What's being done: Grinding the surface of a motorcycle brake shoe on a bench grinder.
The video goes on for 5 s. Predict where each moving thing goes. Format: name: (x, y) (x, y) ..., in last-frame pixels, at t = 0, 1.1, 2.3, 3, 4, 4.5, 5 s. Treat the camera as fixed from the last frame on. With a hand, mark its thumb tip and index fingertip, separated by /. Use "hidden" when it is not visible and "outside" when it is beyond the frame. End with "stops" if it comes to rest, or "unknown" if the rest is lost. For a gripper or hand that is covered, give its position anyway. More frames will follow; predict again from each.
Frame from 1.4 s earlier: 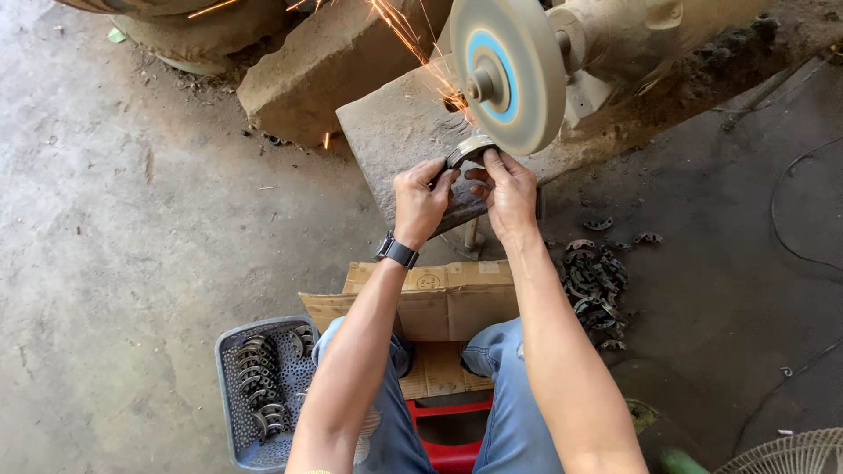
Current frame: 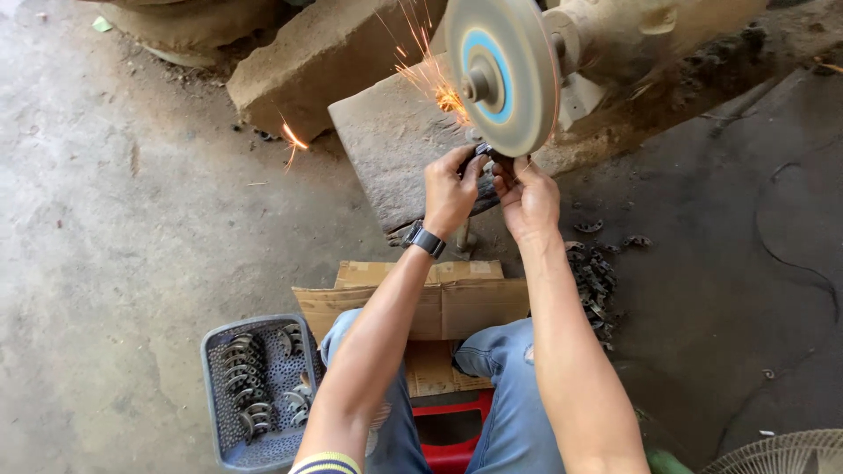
stack of curved metal brake shoes: (487, 153) (492, 156) (492, 153) (485, 154) (503, 154) (509, 156) (499, 159)
left hand: (480, 158)/(480, 147) (476, 169)/(474, 155) (479, 166)/(476, 157) (470, 166)/(465, 153) (488, 168)/(488, 155) (501, 165)/(499, 155) (486, 172)/(484, 159)
right hand: (522, 152)/(509, 146) (521, 161)/(506, 156) (521, 153)/(508, 149) (511, 159)/(503, 150) (533, 155)/(517, 150) (545, 153)/(533, 147) (528, 164)/(517, 158)

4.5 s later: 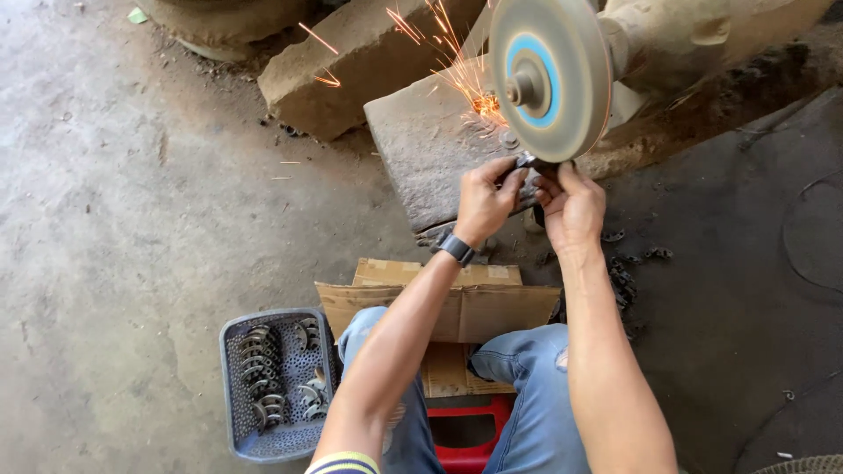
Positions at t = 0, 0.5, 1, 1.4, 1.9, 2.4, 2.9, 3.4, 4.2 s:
stack of curved metal brake shoes: (529, 162) (518, 165) (492, 164) (490, 159) (492, 160) (476, 158) (487, 153) (494, 160) (508, 162)
left hand: (521, 171)/(520, 161) (506, 177)/(504, 164) (469, 177)/(469, 160) (468, 181)/(468, 174) (483, 173)/(478, 162) (455, 179)/(455, 167) (468, 176)/(469, 165) (474, 176)/(472, 163) (496, 175)/(495, 188)
right hand: (566, 161)/(554, 154) (547, 172)/(536, 165) (510, 174)/(500, 165) (507, 170)/(501, 160) (523, 161)/(514, 155) (495, 166)/(487, 158) (508, 159)/(501, 151) (515, 171)/(504, 165) (533, 158)/(525, 155)

